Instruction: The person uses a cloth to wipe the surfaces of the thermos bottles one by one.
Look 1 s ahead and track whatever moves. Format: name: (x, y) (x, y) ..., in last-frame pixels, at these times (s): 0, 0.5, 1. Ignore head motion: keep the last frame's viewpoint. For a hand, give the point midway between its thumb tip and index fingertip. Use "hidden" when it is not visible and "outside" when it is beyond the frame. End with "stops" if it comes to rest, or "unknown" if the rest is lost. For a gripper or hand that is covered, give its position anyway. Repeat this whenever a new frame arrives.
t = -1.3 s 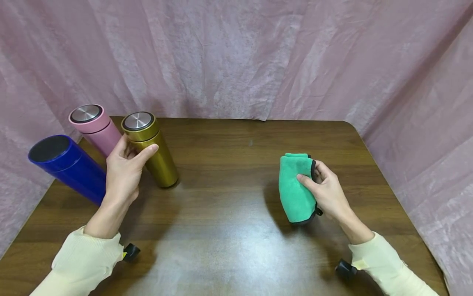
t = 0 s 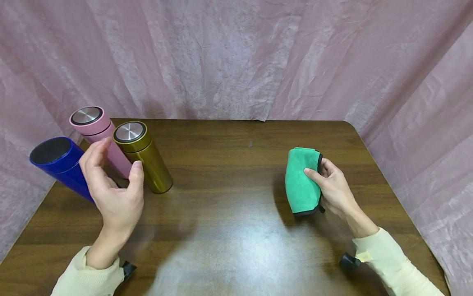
left hand: (125, 149) (204, 144) unknown

